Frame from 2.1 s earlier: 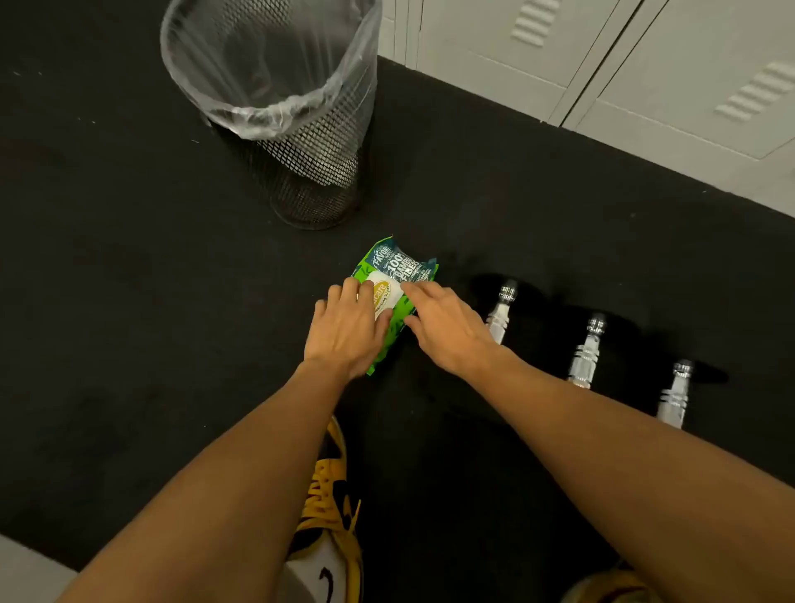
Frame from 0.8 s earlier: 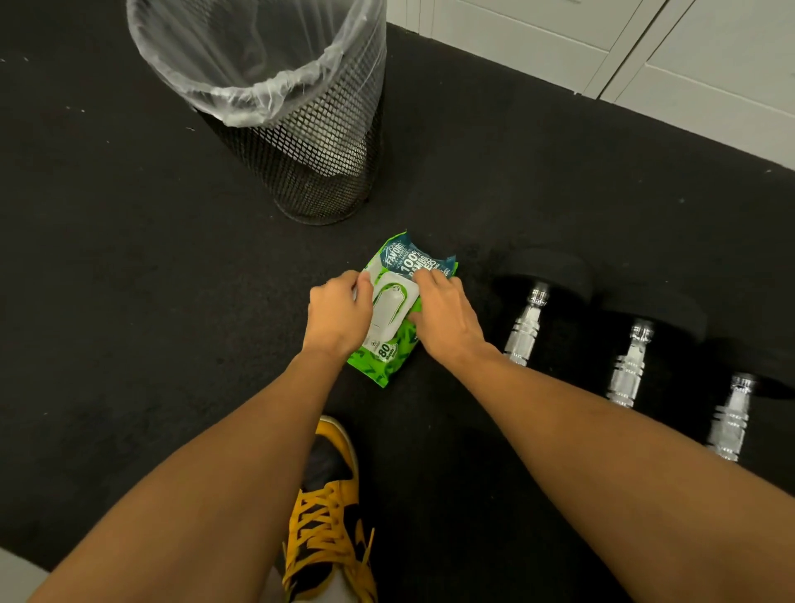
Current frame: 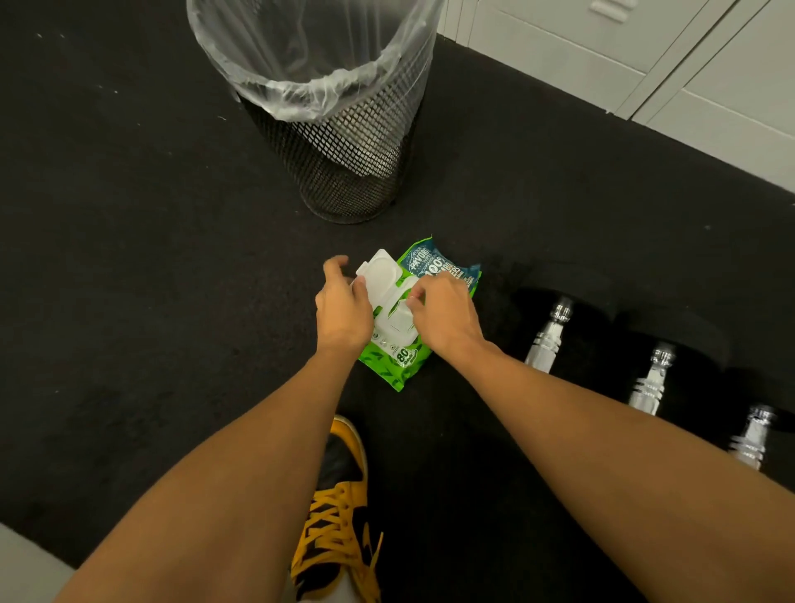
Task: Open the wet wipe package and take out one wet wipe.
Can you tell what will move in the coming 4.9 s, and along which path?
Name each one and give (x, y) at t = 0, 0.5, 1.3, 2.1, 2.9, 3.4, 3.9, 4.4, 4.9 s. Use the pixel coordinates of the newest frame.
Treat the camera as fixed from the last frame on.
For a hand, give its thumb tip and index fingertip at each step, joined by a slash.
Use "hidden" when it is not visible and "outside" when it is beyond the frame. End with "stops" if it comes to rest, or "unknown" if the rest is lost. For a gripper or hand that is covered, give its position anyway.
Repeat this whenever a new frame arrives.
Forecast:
white wet wipe: hidden hidden hidden hidden hidden hidden hidden (438, 259) (471, 273)
left hand: (355, 276)/(348, 259) (391, 298)/(384, 287) (389, 327)/(382, 289) (391, 327)/(383, 288) (398, 336)/(382, 292) (403, 333)/(385, 290) (406, 330)/(385, 287) (414, 327)/(395, 283) (441, 338)/(422, 310)
right hand: (416, 294)/(415, 297) (388, 338)/(384, 340) (404, 309)/(410, 303) (411, 322)/(407, 301) (404, 319)/(402, 303) (432, 308)/(421, 291) (406, 306)/(409, 305) (447, 247)/(445, 249) (482, 264)/(474, 264)

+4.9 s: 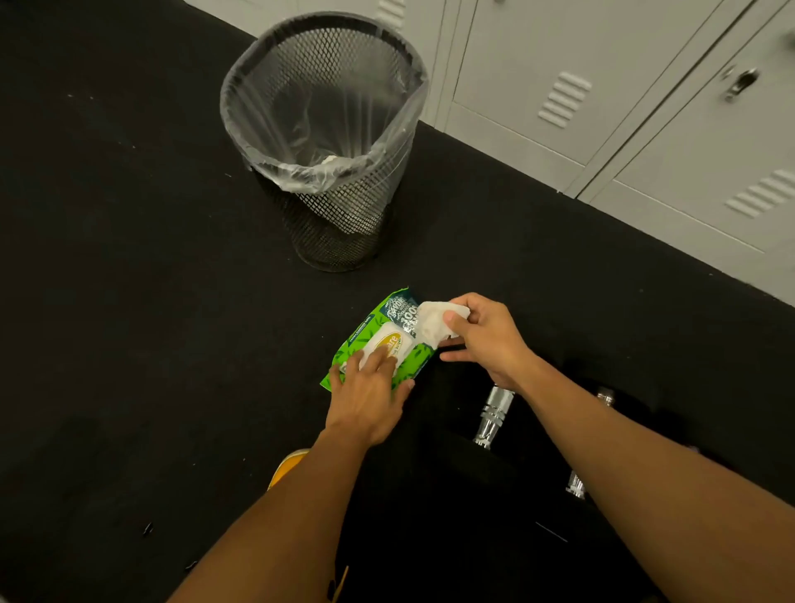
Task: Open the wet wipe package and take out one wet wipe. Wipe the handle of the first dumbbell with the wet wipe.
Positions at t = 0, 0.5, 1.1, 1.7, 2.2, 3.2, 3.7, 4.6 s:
green wet wipe package: (383, 346) (398, 353) stops
white wet wipe: (437, 321) (488, 332) (491, 348) (465, 348) (507, 359) (524, 380) (516, 384) (525, 382)
left hand: (411, 377)/(395, 352) (373, 371)/(372, 333) (378, 354)/(371, 321) (392, 359)/(390, 334) (493, 387)/(504, 349) (511, 386)/(519, 375) (514, 389)/(520, 386) (508, 403)/(508, 359)
right hand: (447, 313)/(440, 313) (500, 326)/(492, 323) (502, 344)/(495, 338) (476, 342)/(470, 337) (512, 356)/(506, 340) (531, 374)/(528, 353) (513, 380)/(515, 365) (544, 406)/(541, 389)

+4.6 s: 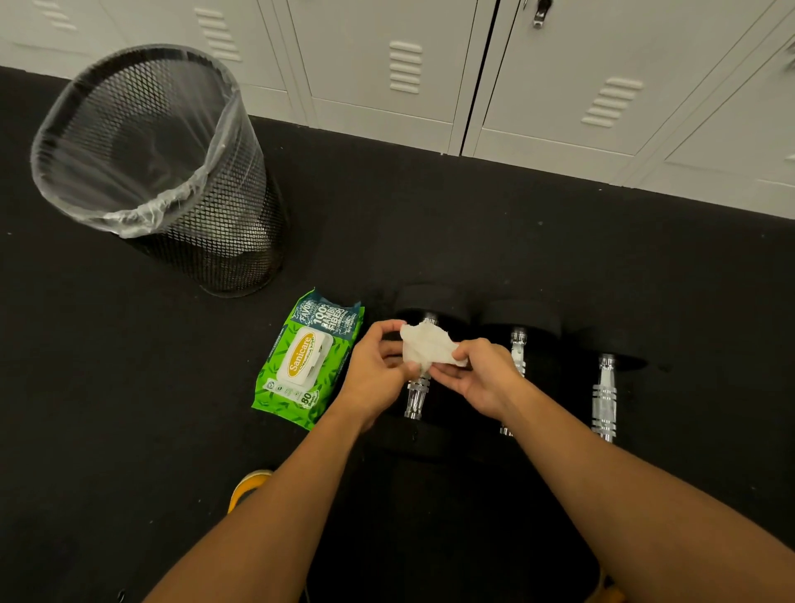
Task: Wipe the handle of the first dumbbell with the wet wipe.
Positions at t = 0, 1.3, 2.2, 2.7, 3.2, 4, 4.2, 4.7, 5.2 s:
white wet wipe: (429, 346) (457, 344) (422, 341) (420, 344) (420, 357) (419, 366) (418, 373) (418, 376) (431, 397)
left hand: (415, 370)/(407, 330) (430, 398)/(357, 385) (453, 445)/(372, 379) stops
right hand: (452, 362)/(447, 347) (462, 338)/(464, 333) (424, 327)/(436, 332) (416, 331)/(425, 338) (412, 356)/(423, 358) (413, 356)/(424, 361) (411, 370)/(418, 372) (423, 363)/(420, 374) (431, 390)/(424, 399)

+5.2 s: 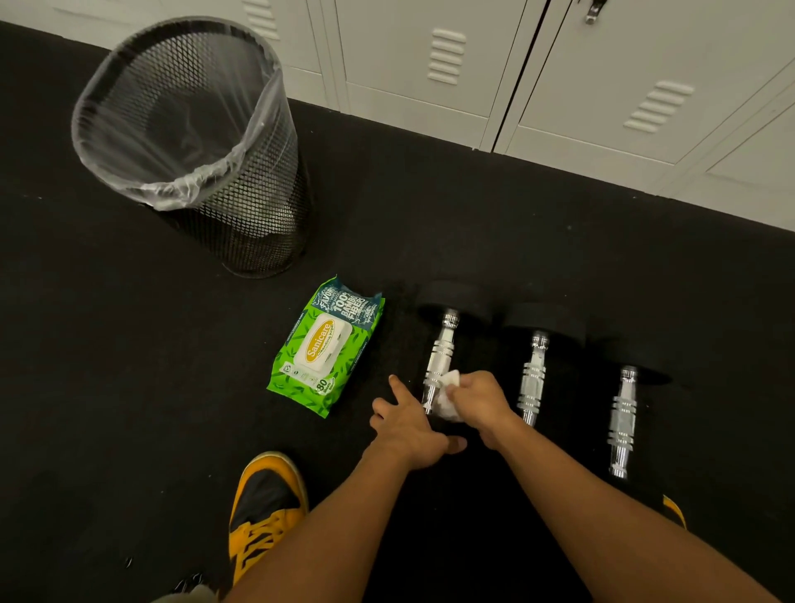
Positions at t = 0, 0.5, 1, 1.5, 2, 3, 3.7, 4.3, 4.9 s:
white wet wipe: (447, 394) (446, 334) (426, 388) (435, 320) (414, 382) (419, 381) (492, 358) (444, 343) (446, 372)
right hand: (447, 387)/(440, 396) (440, 354)/(436, 331) (425, 407)/(416, 414) (438, 324)/(431, 319) (411, 399)/(428, 409) (416, 402)/(419, 408) (499, 346)/(489, 345) (448, 336)/(438, 344) (447, 370)/(438, 378)

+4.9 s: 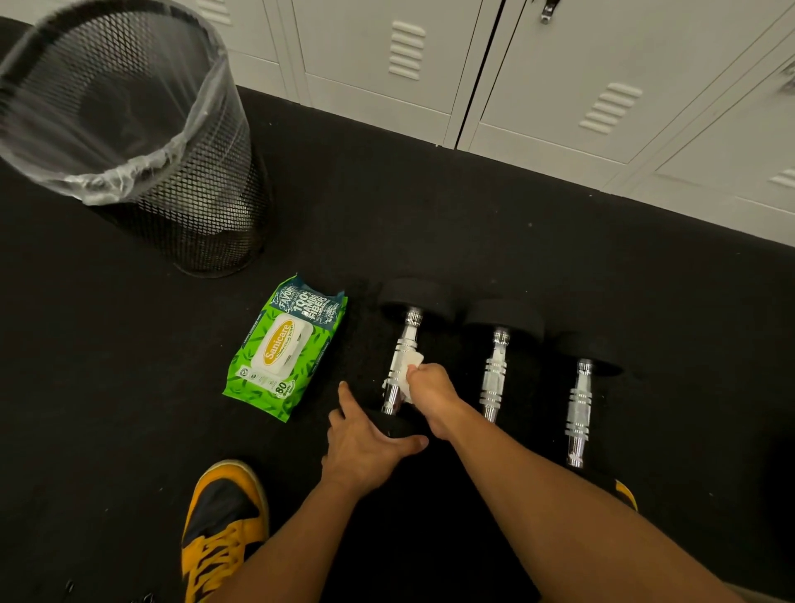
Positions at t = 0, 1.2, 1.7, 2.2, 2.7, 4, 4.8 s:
white wet wipe: (409, 370) (402, 350) (406, 393) (413, 385) (408, 329) (401, 363) (406, 382)
right hand: (410, 369)/(401, 376) (416, 349)/(402, 343) (407, 391)/(397, 392) (417, 377)/(409, 380) (410, 326)/(401, 330) (397, 358)/(396, 363) (400, 384)/(404, 395)

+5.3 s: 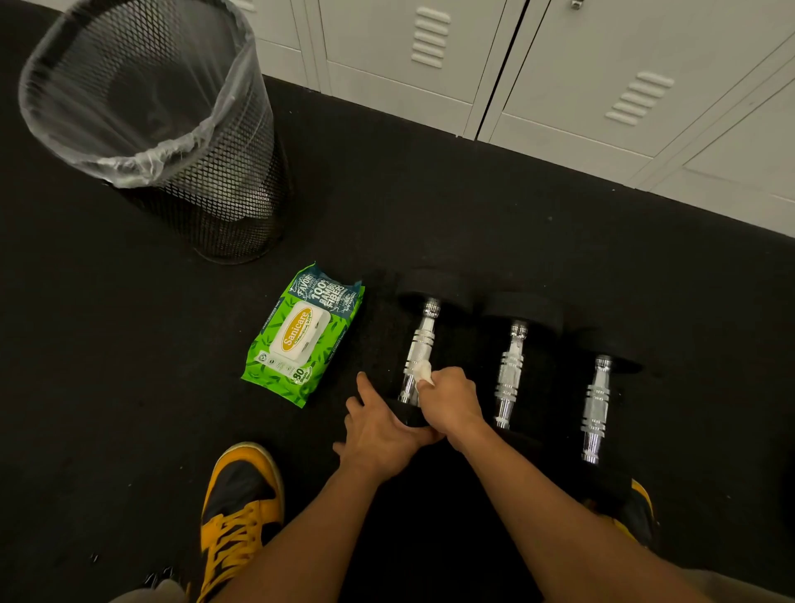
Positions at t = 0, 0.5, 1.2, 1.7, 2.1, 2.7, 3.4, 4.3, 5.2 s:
white wet wipe: (422, 374) (427, 383) (401, 395) (413, 386) (415, 351) (404, 371) (408, 349) (434, 334) (428, 384)
right hand: (421, 377)/(424, 395) (429, 383)/(423, 408) (426, 400)/(387, 390) (430, 372)/(393, 371) (429, 343)/(400, 329) (413, 396)/(397, 380) (424, 352)/(411, 331) (437, 351)/(428, 332) (433, 401)/(420, 390)

